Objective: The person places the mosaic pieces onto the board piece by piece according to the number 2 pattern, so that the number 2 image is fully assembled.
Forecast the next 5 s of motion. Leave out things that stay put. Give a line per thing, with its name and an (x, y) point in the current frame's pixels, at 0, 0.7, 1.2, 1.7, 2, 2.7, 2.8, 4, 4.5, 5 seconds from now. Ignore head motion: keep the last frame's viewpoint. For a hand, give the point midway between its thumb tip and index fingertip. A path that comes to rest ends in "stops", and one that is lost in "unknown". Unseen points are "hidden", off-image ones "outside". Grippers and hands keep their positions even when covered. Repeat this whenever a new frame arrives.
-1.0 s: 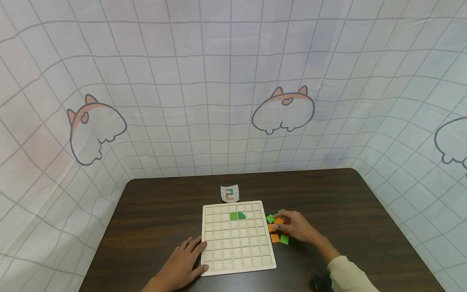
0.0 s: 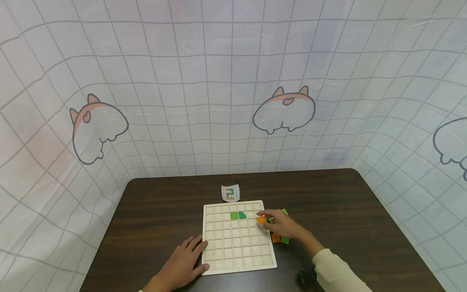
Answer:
orange square tile: (261, 220) (251, 218) (244, 217) (237, 216) (234, 215) (229, 215) stops
right hand: (257, 217) (248, 217) (241, 214) (236, 214) (232, 213) (229, 214) (229, 214) (225, 214) stops

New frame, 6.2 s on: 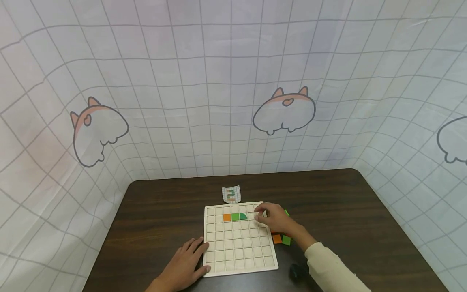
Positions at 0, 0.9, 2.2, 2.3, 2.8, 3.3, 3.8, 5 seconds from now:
light green square tile: (287, 213) (284, 214) (286, 216) (286, 216) (287, 216) (287, 216) (283, 216) (262, 217)
right hand: (254, 212) (280, 210) (282, 213) (282, 213) (282, 214) (282, 214) (278, 214) (259, 215)

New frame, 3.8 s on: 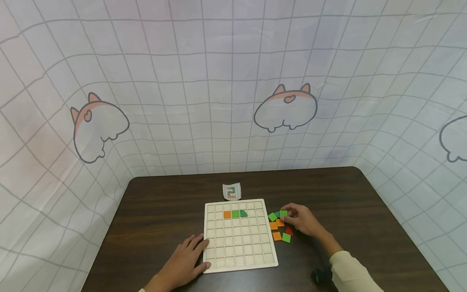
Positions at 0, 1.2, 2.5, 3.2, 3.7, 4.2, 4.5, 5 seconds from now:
light green square tile: (283, 213) (263, 214) (247, 220) stops
right hand: (278, 212) (259, 212) (245, 218) stops

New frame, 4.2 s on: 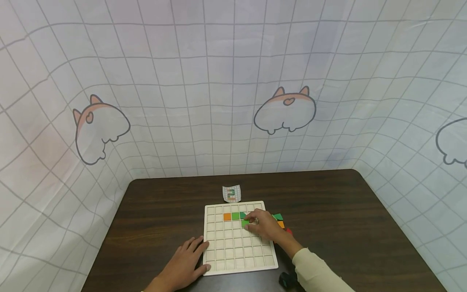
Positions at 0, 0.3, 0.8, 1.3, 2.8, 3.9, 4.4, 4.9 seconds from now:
right hand: (243, 221) (243, 221) (243, 220) (245, 217) (273, 211) (279, 212) stops

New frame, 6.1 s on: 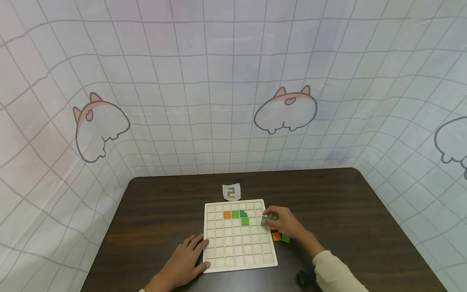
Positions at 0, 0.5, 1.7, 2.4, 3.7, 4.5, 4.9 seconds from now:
dark green quarter-circle tile: (265, 218) (257, 222) (247, 229) stops
right hand: (261, 216) (255, 219) (243, 225) (243, 226) (243, 227) (257, 219) (268, 213)

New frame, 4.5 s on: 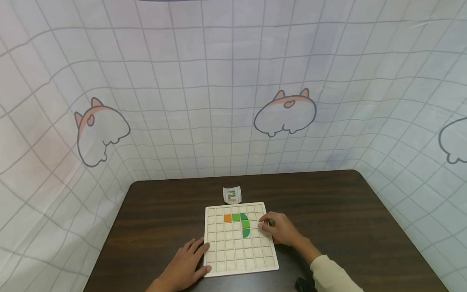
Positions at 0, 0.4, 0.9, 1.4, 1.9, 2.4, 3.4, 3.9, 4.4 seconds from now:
right hand: (257, 221) (269, 216) stops

